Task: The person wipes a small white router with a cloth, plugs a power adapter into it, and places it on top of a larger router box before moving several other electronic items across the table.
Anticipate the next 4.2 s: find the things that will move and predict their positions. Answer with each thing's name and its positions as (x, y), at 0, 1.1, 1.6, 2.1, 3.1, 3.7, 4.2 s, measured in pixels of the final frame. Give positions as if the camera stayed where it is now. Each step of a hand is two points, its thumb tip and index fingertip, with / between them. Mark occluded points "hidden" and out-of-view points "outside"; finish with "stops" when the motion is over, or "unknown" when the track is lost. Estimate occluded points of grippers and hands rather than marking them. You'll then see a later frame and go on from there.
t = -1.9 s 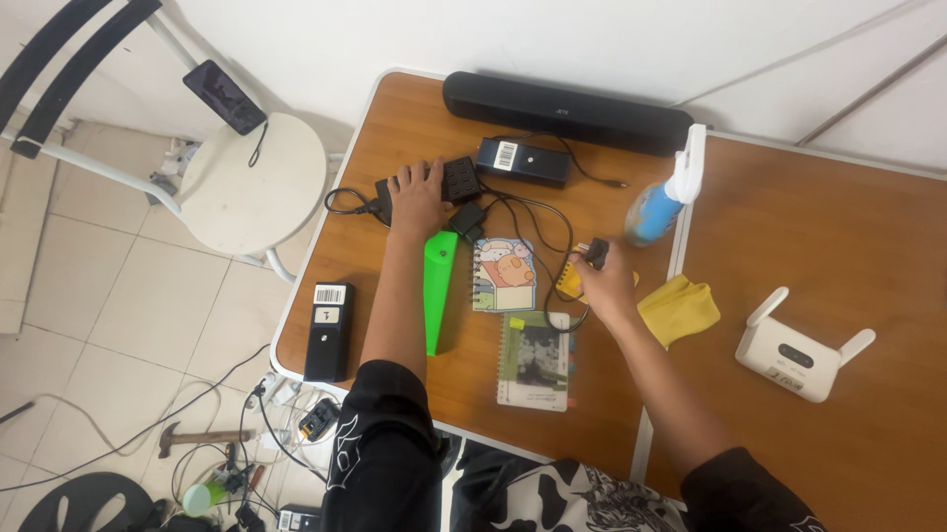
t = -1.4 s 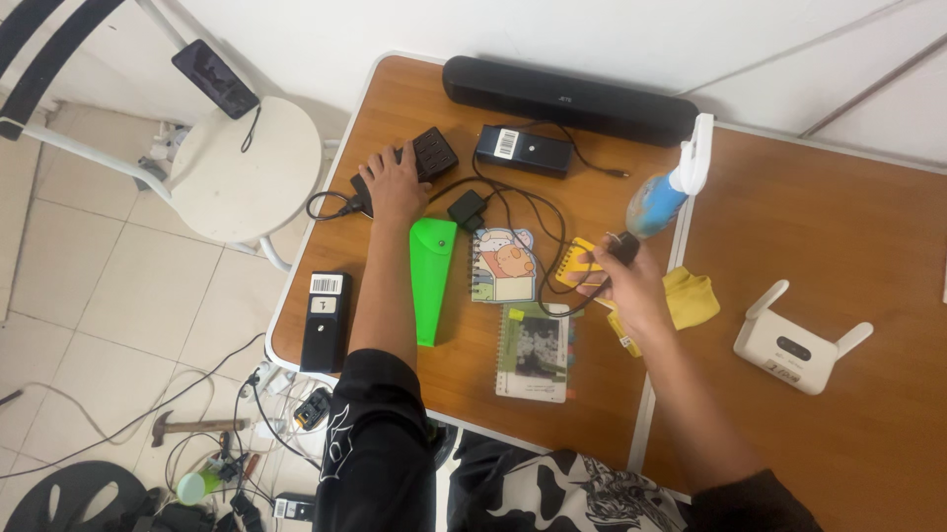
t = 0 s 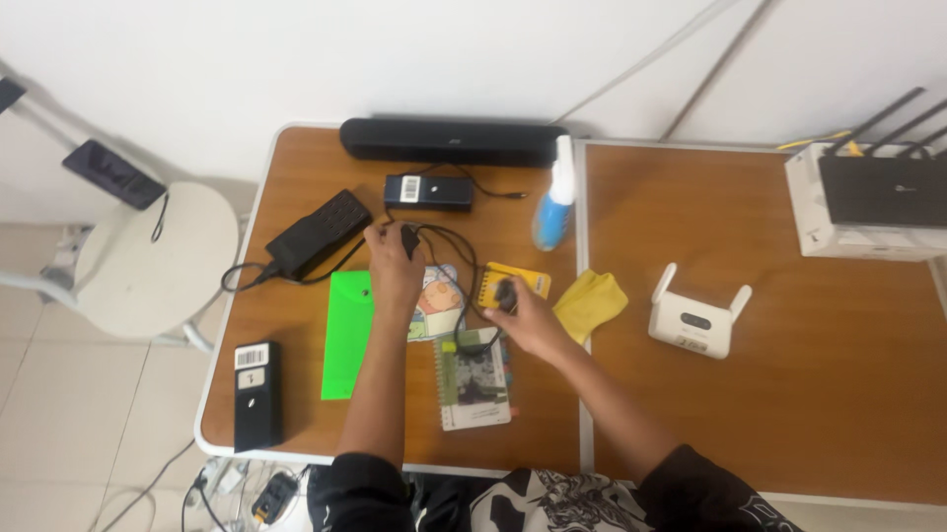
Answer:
small black wall adapter with thin cable: (407, 239) (591, 286) (682, 370) (753, 392) (672, 363) (569, 353) (527, 338)
left hand: (417, 249)/(403, 223) (587, 306)/(603, 258) (656, 346)/(695, 302) (566, 312)/(573, 304) (461, 257)/(461, 242) (516, 296)/(515, 288) (462, 263)/(465, 258)
right hand: (486, 312)/(500, 294) (612, 295)/(589, 291) (672, 337)/(661, 332) (779, 358)/(767, 367) (690, 321)/(680, 325) (565, 306)/(549, 293) (506, 287)/(497, 301)

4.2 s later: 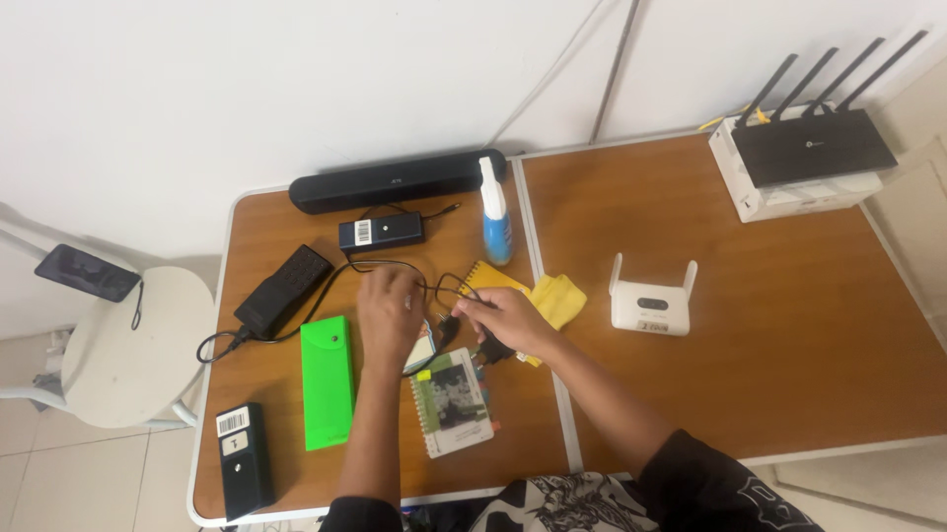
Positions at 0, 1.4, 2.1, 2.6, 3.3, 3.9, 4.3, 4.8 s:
small black wall adapter with thin cable: (494, 347) (528, 352) (522, 356) (555, 351) (446, 347) (445, 365) (470, 363) (457, 354)
left hand: (415, 287)/(416, 281) (326, 264)/(324, 246) (459, 318)/(463, 306) (466, 307)/(467, 296) (319, 285)/(325, 273) (390, 289)/(381, 259) (407, 302)/(418, 284) (492, 345)/(509, 330)
right hand: (463, 302)/(458, 317) (504, 308)/(496, 319) (501, 310)/(487, 303) (535, 306)/(522, 309) (431, 351)/(427, 343) (452, 370)/(422, 348) (469, 339)/(459, 333) (561, 324)/(542, 323)

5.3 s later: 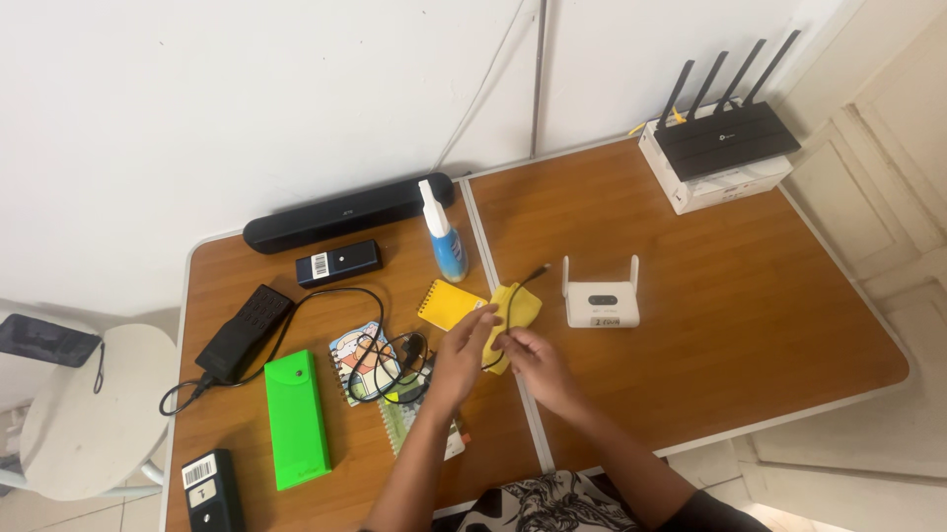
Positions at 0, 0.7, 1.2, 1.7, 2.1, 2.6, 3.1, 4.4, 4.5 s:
small white two-antenna router: (602, 303) (602, 303) (602, 303) (600, 302) (601, 300) (625, 293) (619, 312) (606, 311) (606, 311)
left hand: (487, 318)/(496, 307) (511, 295)/(515, 294) (513, 299)/(515, 299) (514, 300)/(515, 301) (507, 300)/(508, 301) (508, 289)/(517, 289) (551, 320)/(550, 313) (562, 317)/(558, 303) (562, 318)/(558, 305)
right hand: (504, 340)/(495, 351) (616, 306)/(619, 304) (611, 309)/(636, 314) (611, 306)/(631, 309) (619, 295)/(635, 283) (647, 261)/(624, 261) (628, 270)/(601, 279) (612, 279)/(611, 260) (611, 279)/(611, 260)

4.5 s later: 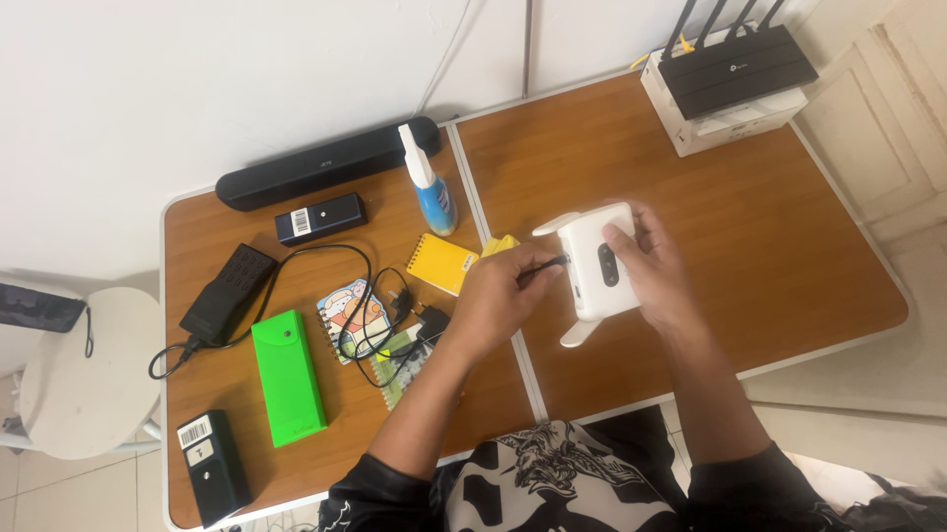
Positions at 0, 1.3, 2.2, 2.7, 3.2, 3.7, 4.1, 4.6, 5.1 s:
small white two-antenna router: (604, 263) (591, 266) (631, 252) (586, 245) (521, 267) (522, 276) (525, 277) stops
left hand: (557, 272)/(553, 259) (542, 278)/(543, 264) (491, 261)/(491, 260) (496, 262)/(490, 242) (483, 264)/(473, 239) (482, 271)/(474, 239) (480, 268)/(475, 238) (481, 266)/(479, 239) (478, 261)/(487, 261)
right hand: (609, 229)/(610, 208) (602, 230)/(597, 212) (656, 222)/(647, 218) (625, 231)/(602, 224) (561, 259)/(569, 230) (559, 267)/(562, 224) (563, 268)/(563, 226) stops

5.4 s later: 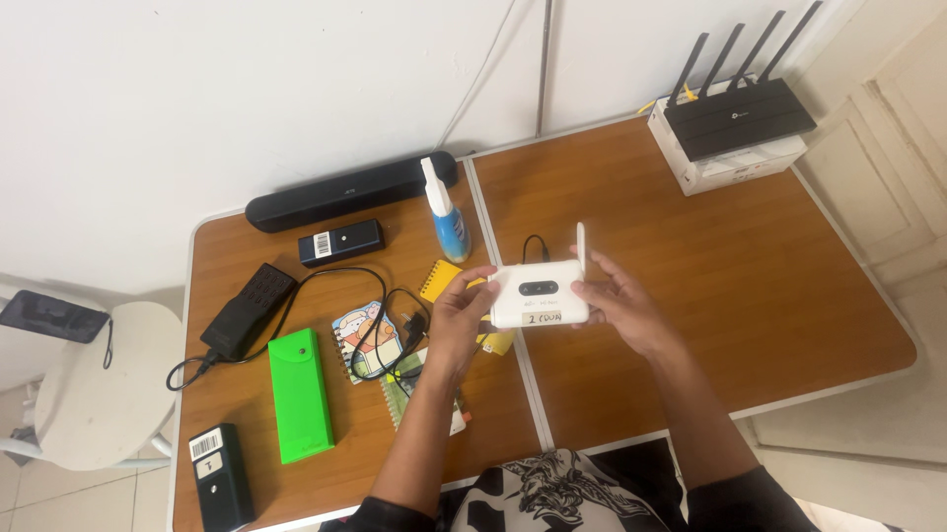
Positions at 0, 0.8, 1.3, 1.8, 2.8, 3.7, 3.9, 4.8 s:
small white two-antenna router: (539, 294) (544, 294) (536, 307) (592, 318) (625, 294) stops
left hand: (494, 286)/(497, 271) (500, 304)/(503, 281) (474, 262)/(482, 259) (524, 314)/(528, 276) (520, 277)/(520, 278) (532, 288)/(533, 269) (533, 286)/(526, 271) (447, 330)/(448, 320)
right hand: (577, 286)/(576, 250) (580, 286)/(574, 250) (571, 298)/(569, 258) (620, 286)/(603, 264) (650, 275)/(643, 264) (612, 256)/(611, 247) (542, 278)/(531, 254) (544, 248)/(540, 251)

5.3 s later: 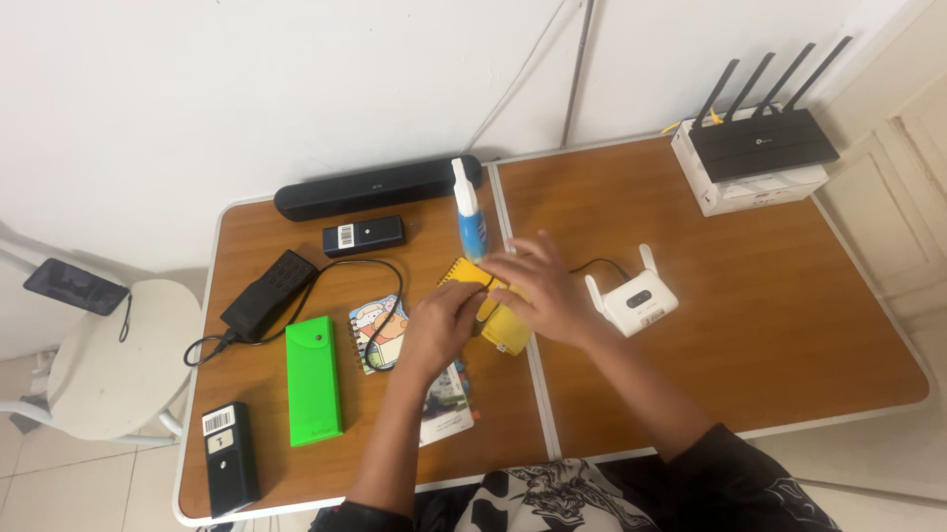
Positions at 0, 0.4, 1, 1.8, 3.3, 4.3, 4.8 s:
small black wall adapter with thin cable: (463, 325) (460, 325) (453, 314) (453, 308) (556, 277) (573, 279) (532, 229)
left hand: (480, 296)/(479, 288) (457, 297)/(455, 289) (436, 298)/(433, 289) (419, 279)/(415, 280) (566, 307)/(563, 292) (572, 295)/(580, 258) (542, 238)/(534, 223)
right hand: (492, 292)/(487, 265) (506, 275)/(508, 273) (538, 259)/(532, 261) (571, 265)/(563, 270) (550, 303)/(548, 265) (599, 288)/(591, 250) (595, 307)/(647, 257)

